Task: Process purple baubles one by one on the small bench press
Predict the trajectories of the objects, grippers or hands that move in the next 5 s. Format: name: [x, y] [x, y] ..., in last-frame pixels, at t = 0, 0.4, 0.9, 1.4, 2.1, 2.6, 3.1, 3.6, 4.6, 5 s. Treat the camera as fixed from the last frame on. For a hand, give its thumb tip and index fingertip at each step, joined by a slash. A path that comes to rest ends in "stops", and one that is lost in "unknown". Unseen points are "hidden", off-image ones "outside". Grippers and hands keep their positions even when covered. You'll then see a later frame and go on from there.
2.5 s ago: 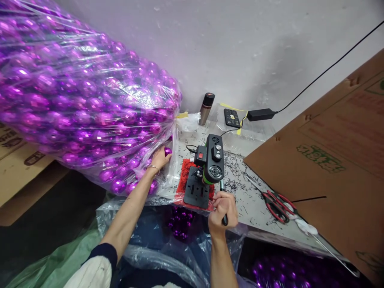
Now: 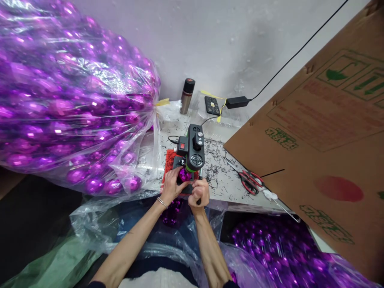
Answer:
press lever with black grip: [199, 194] [212, 191] [207, 192] [207, 192] [213, 188] [212, 188] [211, 190] [205, 193] [204, 193] [213, 188]
shiny purple bauble: [185, 174] [182, 191] hidden hidden hidden hidden hidden hidden hidden hidden
shiny purple bauble: hidden hidden hidden [139, 155] [175, 174] [186, 174] [186, 173] [186, 172] [183, 175] [179, 179]
left hand: [188, 179]/[184, 168] [185, 200]/[181, 181] [135, 159]/[141, 157] [144, 157]/[141, 150] [182, 177]/[176, 165] [190, 182]/[186, 168] [188, 184]/[183, 168] [188, 183]/[184, 168] [189, 183]/[185, 168] [188, 186]/[185, 171]
right hand: [200, 190]/[192, 194] [211, 180]/[201, 191] [207, 183]/[197, 193] [206, 184]/[195, 194] [212, 178]/[201, 188] [211, 179]/[200, 189] [210, 181]/[200, 191] [206, 186]/[195, 193] [204, 190]/[195, 194] [212, 179]/[201, 189]

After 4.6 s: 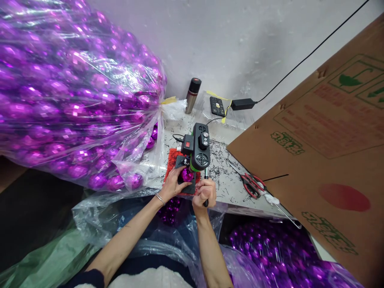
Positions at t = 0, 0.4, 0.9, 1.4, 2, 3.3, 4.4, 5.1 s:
press lever with black grip: [206, 194] [216, 189] [210, 194] [209, 193] [217, 190] [208, 194] [205, 194] [211, 194]
shiny purple bauble: [188, 174] [184, 178] [173, 196] [173, 196] hidden hidden hidden hidden
shiny purple bauble: hidden hidden hidden [153, 148] [175, 162] [189, 174] [187, 174] [170, 214]
left hand: [191, 183]/[187, 168] [189, 186]/[187, 170] [148, 145]/[147, 135] [155, 153]/[155, 143] [176, 160]/[176, 160] [191, 181]/[188, 169] [193, 181]/[189, 168] [139, 160]/[143, 151]
right hand: [207, 190]/[197, 194] [215, 180]/[204, 190] [210, 184]/[200, 194] [209, 185]/[199, 194] [216, 179]/[205, 190] [209, 189]/[197, 194] [207, 191]/[196, 196] [211, 184]/[200, 194]

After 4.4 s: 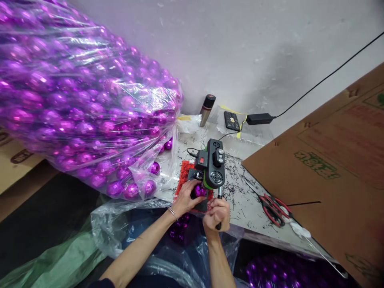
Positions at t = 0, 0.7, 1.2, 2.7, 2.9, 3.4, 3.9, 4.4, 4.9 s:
press lever with black grip: [219, 214] [226, 215] [232, 214] [234, 212] [233, 212] [230, 215] [221, 216] [220, 217] [228, 215]
shiny purple bauble: [200, 190] [182, 233] hidden hidden hidden hidden hidden hidden hidden
shiny purple bauble: [155, 168] [155, 167] [178, 176] [196, 188] [198, 190] stops
left hand: [205, 197]/[201, 182] [153, 170]/[157, 161] [182, 178]/[178, 167] [199, 196]/[194, 179] [199, 199]/[196, 182] [201, 197]/[197, 182] [202, 196]/[198, 182] [202, 197]/[198, 182] [204, 199]/[200, 183]
right hand: [221, 211]/[209, 215] [226, 204]/[214, 214] [231, 201]/[218, 213] [231, 199]/[219, 208] [231, 200]/[218, 208] [227, 203]/[215, 211] [222, 212]/[210, 213] [222, 212]/[210, 213] [228, 205]/[216, 213]

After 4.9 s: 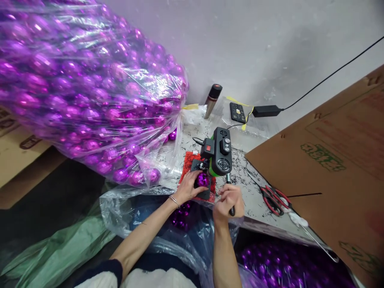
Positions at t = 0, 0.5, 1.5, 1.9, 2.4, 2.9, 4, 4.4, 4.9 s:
press lever with black grip: [231, 201] [230, 200] [235, 198] [240, 194] [238, 195] [225, 201] stops
shiny purple bauble: hidden hidden [193, 166] [202, 173] [208, 176] [208, 178] [205, 180] [216, 192] [216, 192]
left hand: [206, 188]/[203, 173] [167, 142]/[172, 136] [181, 160]/[185, 163] [199, 177]/[193, 167] [203, 185]/[200, 170] [202, 186]/[199, 173] [202, 186]/[200, 173] [177, 150]/[179, 143] [174, 142]/[173, 133]
right hand: [232, 191]/[219, 199] [230, 191]/[218, 199] [235, 186]/[222, 196] [240, 180]/[226, 192] [238, 184]/[225, 194] [227, 194]/[214, 199] [228, 191]/[216, 198] stops

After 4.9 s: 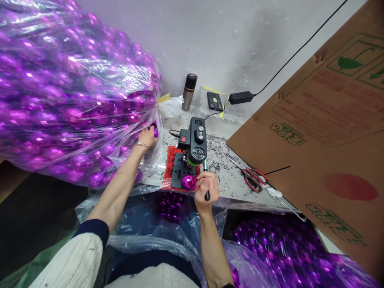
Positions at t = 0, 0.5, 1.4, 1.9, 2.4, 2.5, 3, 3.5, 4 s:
press lever with black grip: [206, 187] [207, 187] [208, 187] [208, 187] [208, 187] [208, 187] [215, 181] [213, 184] [206, 189]
shiny purple bauble: [154, 131] [154, 152] [173, 167] [175, 166] [181, 169] [183, 169] [186, 170] stops
left hand: [156, 139]/[153, 129] [151, 148]/[155, 148] [173, 163]/[171, 161] [178, 166]/[176, 159] [184, 176]/[181, 164] [184, 176]/[182, 164] [189, 179]/[186, 164] stops
right hand: [205, 180]/[196, 188] [205, 180]/[197, 188] [205, 179]/[197, 188] [205, 180]/[197, 188] [205, 180]/[196, 187] [205, 180]/[196, 187] [213, 169]/[202, 181] [210, 174]/[201, 184] [204, 184]/[194, 188]

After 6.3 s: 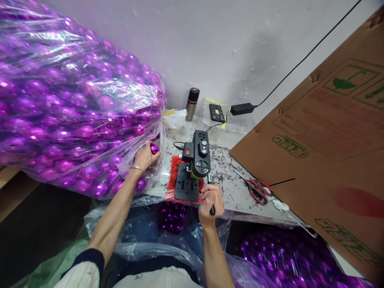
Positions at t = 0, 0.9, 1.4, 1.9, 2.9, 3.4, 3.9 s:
shiny purple bauble: [154, 149] [186, 183] [189, 181] [189, 181] [189, 181] [188, 191] [180, 222]
left hand: [159, 152]/[153, 143] [189, 188]/[186, 175] [194, 187]/[191, 173] [192, 191]/[190, 176] [194, 190]/[191, 175] [185, 198]/[184, 183] [149, 174]/[155, 165]
right hand: [210, 192]/[201, 201] [210, 192]/[202, 200] [211, 192]/[202, 200] [209, 195]/[200, 201] [206, 199]/[198, 202] [213, 190]/[203, 200] [211, 192]/[201, 201]

